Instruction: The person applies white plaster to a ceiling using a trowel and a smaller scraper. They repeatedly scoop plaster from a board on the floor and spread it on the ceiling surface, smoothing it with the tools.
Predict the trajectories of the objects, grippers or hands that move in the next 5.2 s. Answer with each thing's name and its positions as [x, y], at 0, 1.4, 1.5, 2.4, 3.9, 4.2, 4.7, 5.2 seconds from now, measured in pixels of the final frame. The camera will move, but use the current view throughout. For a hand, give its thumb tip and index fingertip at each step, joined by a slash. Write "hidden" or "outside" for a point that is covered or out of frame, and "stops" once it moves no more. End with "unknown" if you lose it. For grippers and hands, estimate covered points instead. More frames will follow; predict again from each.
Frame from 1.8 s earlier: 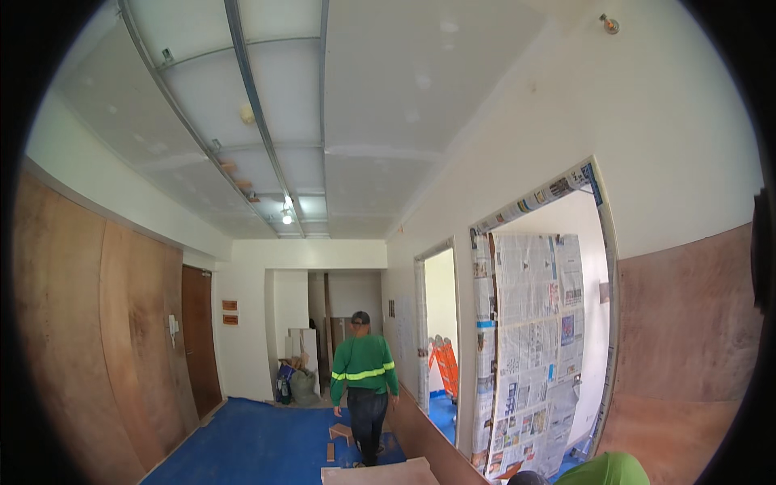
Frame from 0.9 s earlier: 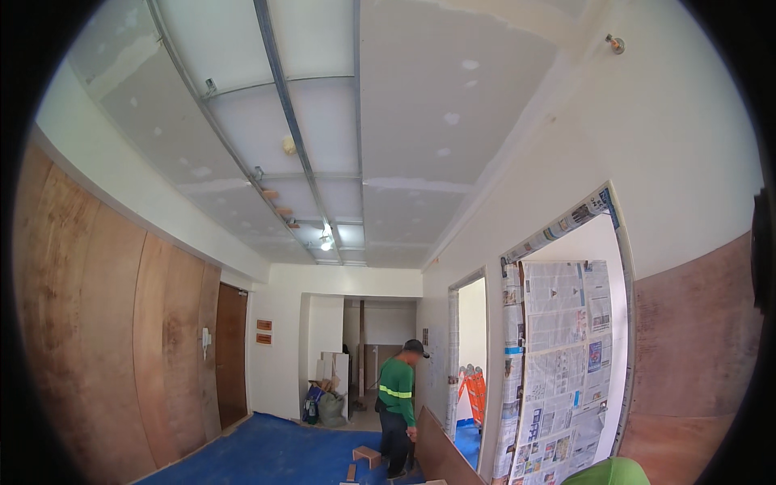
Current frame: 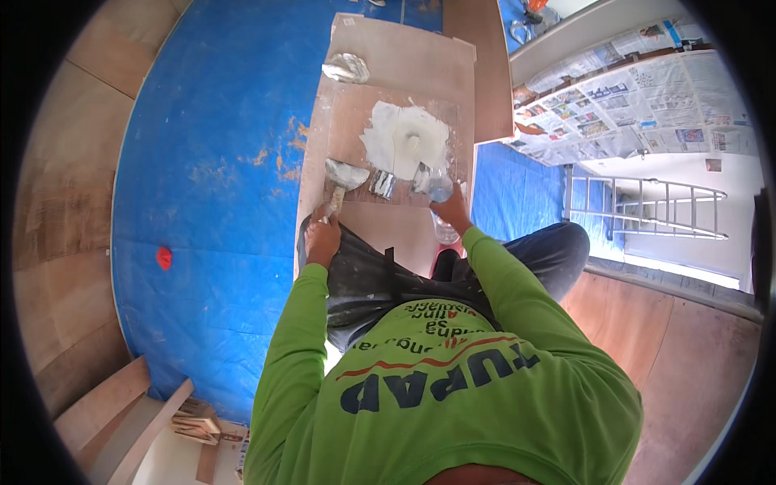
clear plastic water bottle: [443, 206] [447, 188] [446, 189] [445, 186] stops
right hand: [430, 203]/[450, 180] [436, 177]/[452, 162] [436, 176]/[451, 162] [432, 175]/[448, 156] [435, 174]/[449, 161] [437, 173]/[450, 160] [434, 173]/[446, 157] [435, 173]/[445, 166]

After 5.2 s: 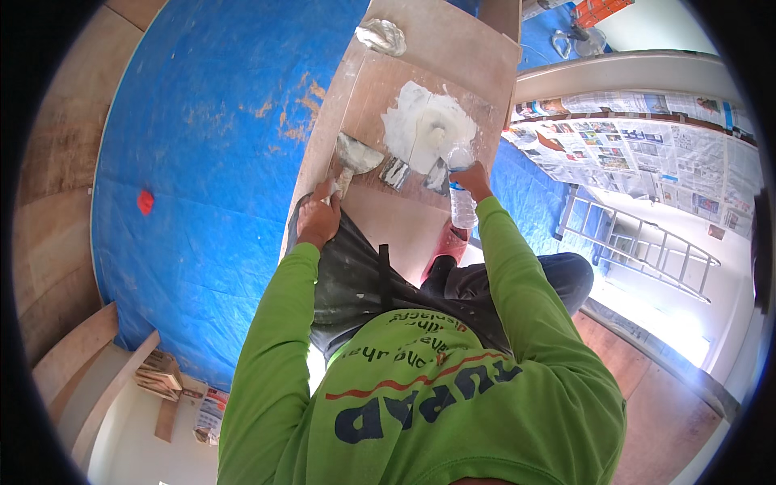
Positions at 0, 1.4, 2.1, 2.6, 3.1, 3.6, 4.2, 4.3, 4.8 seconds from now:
clear plastic water bottle: [462, 188] [385, 225] [386, 271] [366, 273] [345, 305] [252, 386] [288, 424] [286, 424] hidden
left hand: [336, 196]/[329, 180] [366, 226]/[365, 216] [375, 285]/[369, 263] [363, 287]/[348, 265] [342, 334]/[323, 319] [259, 393]/[255, 398] [284, 414]/[282, 420] [281, 413]/[279, 419] [244, 289]/[240, 283]
right hand: [450, 177]/[462, 170] [388, 246]/[390, 211] [385, 282]/[378, 253] [368, 292]/[359, 263] [367, 292]/[333, 272] [374, 248]/[364, 225] [398, 216]/[407, 198] [410, 207]/[422, 189] [438, 195]/[460, 177]

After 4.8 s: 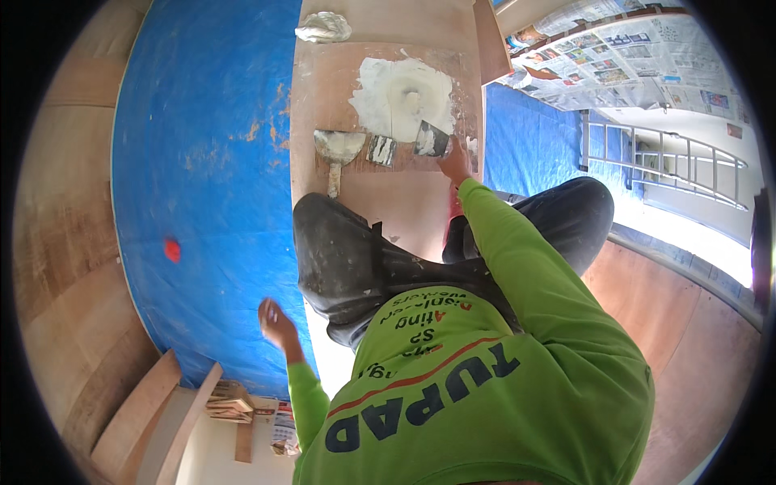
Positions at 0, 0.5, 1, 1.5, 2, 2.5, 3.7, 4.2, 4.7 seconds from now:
wide putty knife with wooden handle: [338, 153] [338, 153] [337, 152] [301, 154] [306, 153] [305, 152] [327, 146] [410, 111] [407, 138]
dark metal scraper blade: [432, 141] [432, 142] [437, 114] [412, 109] [415, 101] [414, 104] [426, 97] [457, 93] [481, 100]
left hand: [273, 302]/[268, 298] [342, 188]/[317, 176] [328, 184]/[319, 173] [312, 185]/[296, 171] [314, 186]/[301, 170] [314, 184]/[301, 169] [319, 174]/[320, 163] [371, 159]/[378, 130] [376, 203]/[368, 167]
right hand: [437, 159]/[454, 134] [434, 161]/[448, 137] [443, 115]/[445, 110] [417, 127]/[412, 124] [428, 112]/[418, 104] [423, 118]/[415, 113] [434, 103]/[427, 90] [493, 123]/[471, 95] [535, 141]/[518, 107]

